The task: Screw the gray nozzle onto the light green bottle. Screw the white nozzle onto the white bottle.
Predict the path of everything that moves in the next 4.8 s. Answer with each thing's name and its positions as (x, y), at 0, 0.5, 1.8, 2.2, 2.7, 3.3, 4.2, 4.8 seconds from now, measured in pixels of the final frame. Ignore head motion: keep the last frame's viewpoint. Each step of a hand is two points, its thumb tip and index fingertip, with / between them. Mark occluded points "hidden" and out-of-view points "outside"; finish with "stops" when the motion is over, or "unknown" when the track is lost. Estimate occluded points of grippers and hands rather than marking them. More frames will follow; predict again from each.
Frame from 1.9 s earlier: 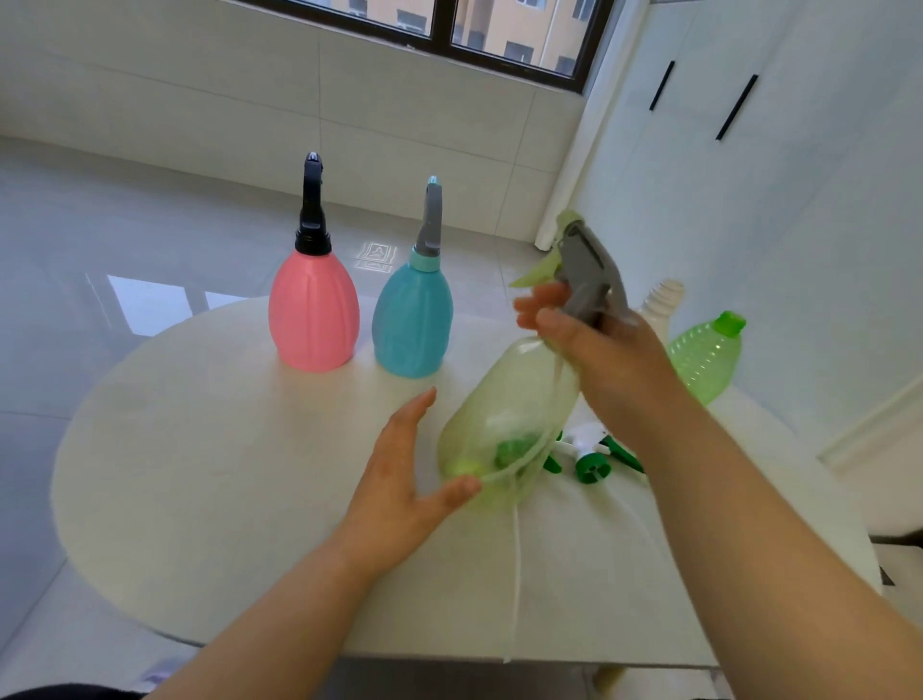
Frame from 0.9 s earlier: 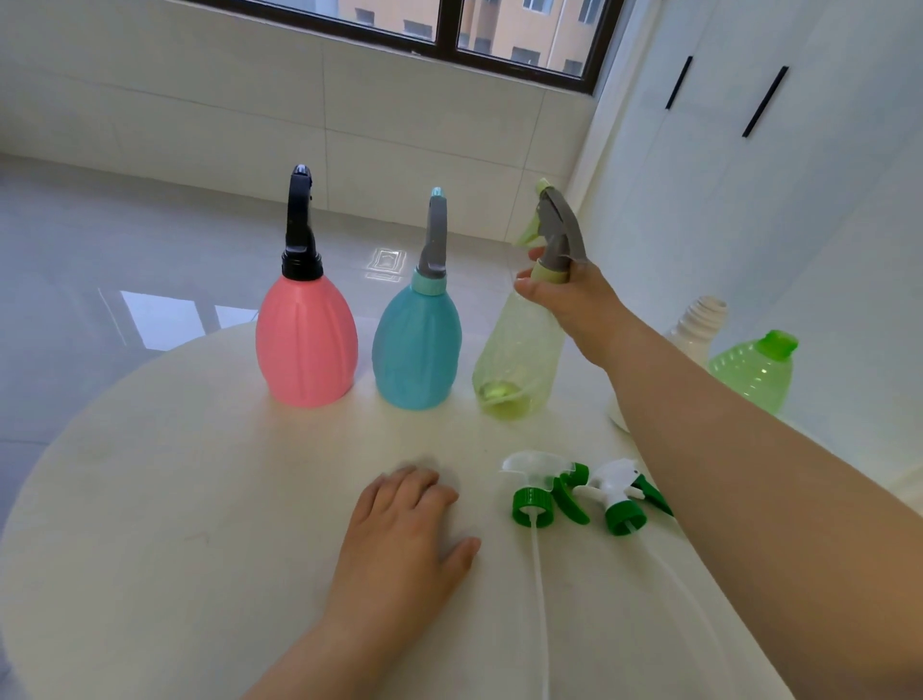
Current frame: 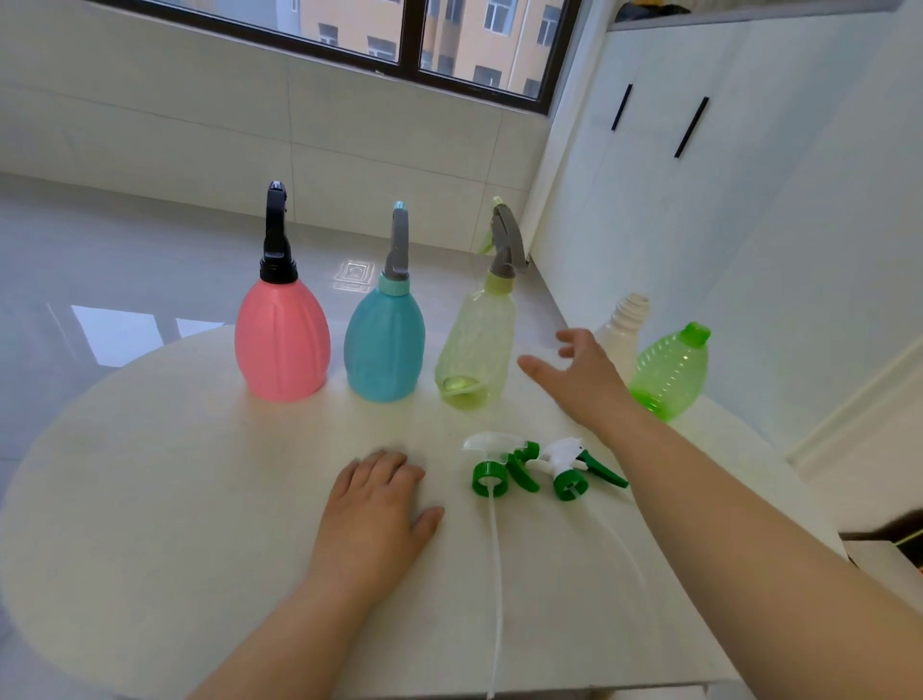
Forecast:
white bottle: (617, 346) (617, 346) (617, 346) (615, 362) (632, 349) (461, 461) (433, 453) (429, 452)
rounded translucent white nozzle with green collar: (496, 455) (484, 450) (890, 463) (887, 477) (904, 472) (887, 366) (506, 312) (471, 320)
left hand: (443, 489)/(426, 447) (450, 490)/(427, 453) (584, 448)/(583, 409) (640, 373)/(584, 308) (656, 352)/(619, 308) (504, 495)/(472, 409) (465, 481)/(449, 407) (477, 482)/(437, 413)
right hand: (517, 351)/(549, 332) (450, 457)/(497, 460) (864, 457)/(855, 442) (862, 463)/(853, 446) (886, 463)/(868, 441) (896, 382)/(836, 345) (473, 355)/(468, 319) (411, 367)/(453, 334)

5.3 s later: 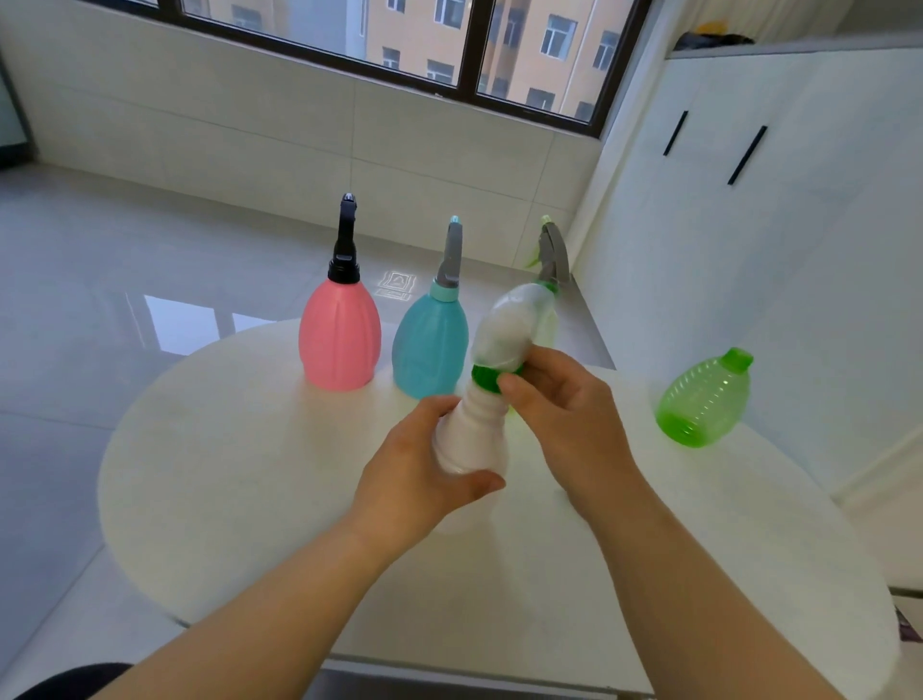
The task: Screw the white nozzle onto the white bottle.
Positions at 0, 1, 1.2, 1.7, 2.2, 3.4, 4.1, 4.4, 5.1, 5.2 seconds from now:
white bottle: (470, 445) (467, 442) (471, 444) (469, 447) (466, 444) (477, 462) (481, 455) (492, 457) stops
rounded translucent white nozzle with green collar: (508, 329) (510, 331) (510, 331) (508, 334) (510, 333) (528, 336) (533, 332) (543, 337) (539, 338) (548, 343)
left hand: (507, 478)/(470, 403) (510, 474)/(479, 410) (507, 475)/(471, 401) (504, 474)/(472, 407) (506, 474)/(474, 401) (476, 497)/(472, 403) (497, 508)/(488, 408) (505, 510)/(494, 419) (501, 509)/(489, 415) (507, 512)/(492, 406)
right hand: (491, 371)/(504, 346) (475, 376)/(506, 342) (480, 369)/(509, 356) (492, 382)/(492, 357) (478, 368)/(495, 348) (475, 365)/(491, 337) (470, 347)/(490, 348) (489, 378)/(486, 370) (477, 370)/(499, 352) (487, 382)/(516, 359)

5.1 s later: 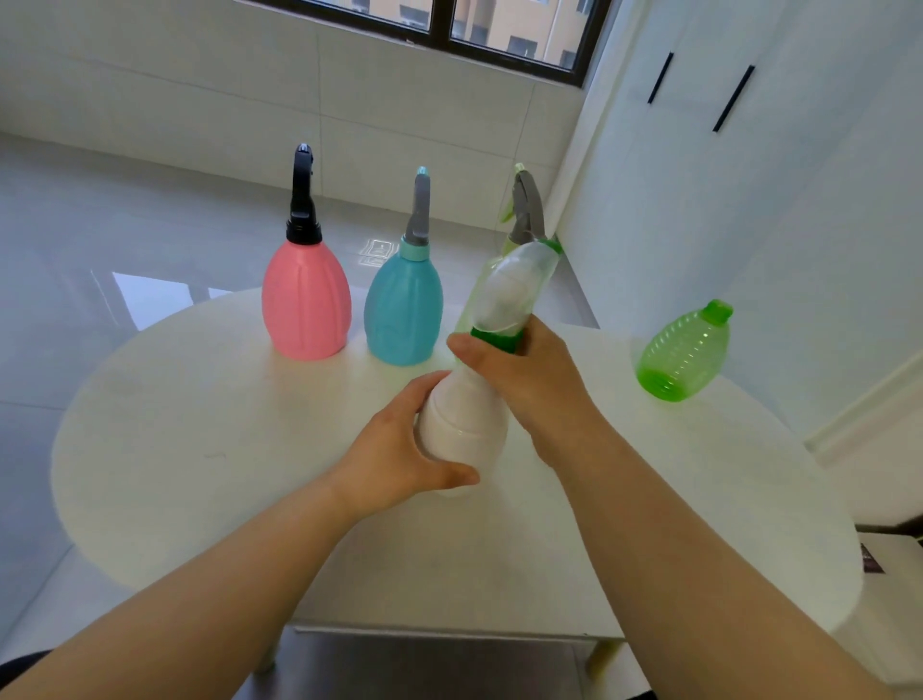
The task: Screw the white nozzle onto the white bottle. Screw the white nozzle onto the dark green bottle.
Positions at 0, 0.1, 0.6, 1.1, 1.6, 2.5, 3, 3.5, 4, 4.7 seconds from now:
white bottle: (463, 423) (468, 423) (613, 344) (582, 320) (577, 333) (584, 326) stops
rounded translucent white nozzle with green collar: (512, 292) (521, 296) (699, 209) (645, 216) (626, 226) stops
dark green ribbed bottle: (682, 354) (682, 354) (682, 354) (682, 354) (682, 354) (682, 354) (682, 354) (682, 354) (682, 354) (810, 371)
slim white nozzle with green trigger: (583, 428) (583, 428) (583, 428) (583, 428) (583, 428) (583, 429) (582, 423) (744, 380) (890, 465) (920, 475)
left hand: (480, 470)/(464, 376) (486, 473)/(467, 366) (443, 440)/(442, 397) (449, 424)/(446, 386) (446, 421)/(444, 382) (446, 429)/(441, 391) (445, 427)/(440, 388) (440, 439)/(440, 400) (683, 412)/(681, 384) (732, 375)/(694, 315)
right hand: (448, 329)/(472, 309) (459, 341)/(490, 316) (635, 251)/(648, 237) (602, 247)/(611, 235) (583, 268)/(589, 257) (569, 418)/(604, 429) (564, 438)/(587, 441) (731, 396)/(719, 387) (850, 471)/(854, 463) (870, 480)/(871, 468)

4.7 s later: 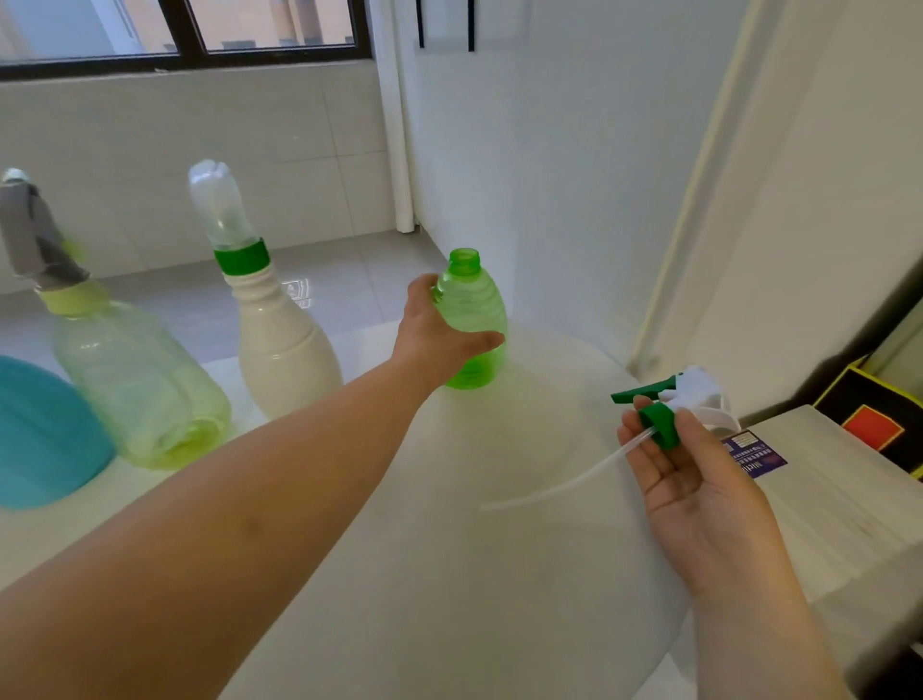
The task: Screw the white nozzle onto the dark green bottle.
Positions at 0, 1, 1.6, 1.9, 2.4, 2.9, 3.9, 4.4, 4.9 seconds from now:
slim white nozzle with green trigger: (687, 398) (322, 365) (301, 354) (321, 350) (68, 432) (5, 451) (30, 436) (43, 435) (31, 448)
left hand: (499, 329)/(441, 270) outside outside outside outside (164, 659)/(29, 534) (169, 648)/(15, 538) (165, 656)/(20, 537) (101, 692)/(25, 534)
right hand: (665, 409)/(654, 397) (324, 376)/(277, 367) (302, 380)/(251, 372) (323, 378)/(277, 367) (17, 516)/(40, 474) outside outside outside outside

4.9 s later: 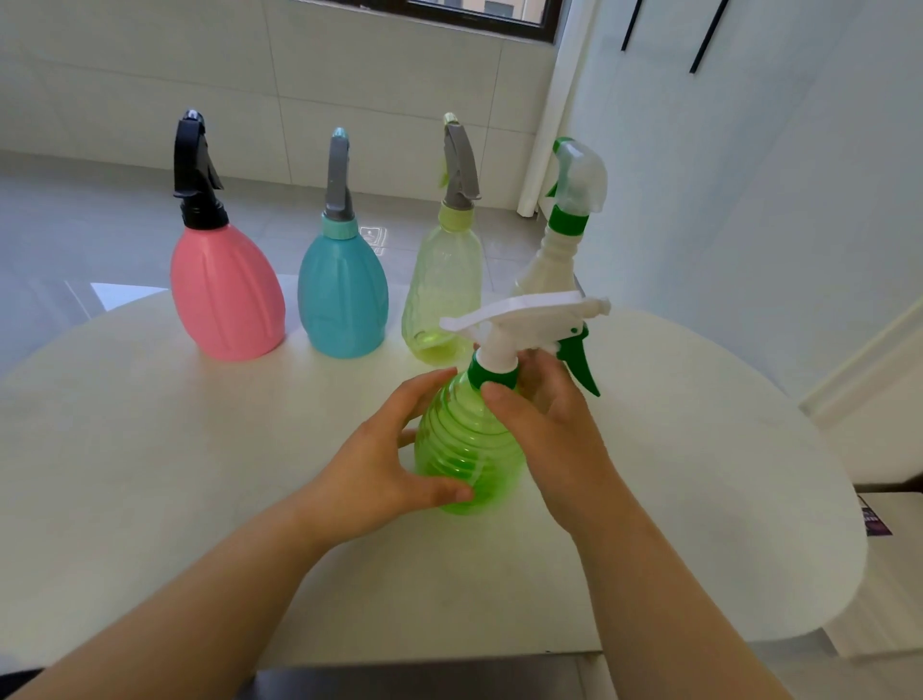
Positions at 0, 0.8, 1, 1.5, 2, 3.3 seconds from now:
dark green ribbed bottle: (467, 443) (463, 444) (467, 443) (478, 474) (494, 446) (468, 459)
slim white nozzle with green trigger: (519, 322) (513, 328) (521, 327) (531, 354) (595, 346) (526, 339)
left hand: (470, 491)/(463, 374) (472, 495)/(462, 381) (477, 495)/(465, 378) (471, 542)/(494, 405) (506, 531)/(479, 387) (494, 535)/(456, 381)
right hand: (469, 384)/(479, 354) (461, 381)/(483, 359) (469, 374)/(479, 345) (450, 418)/(453, 401) (504, 351)/(496, 364) (456, 413)/(482, 369)

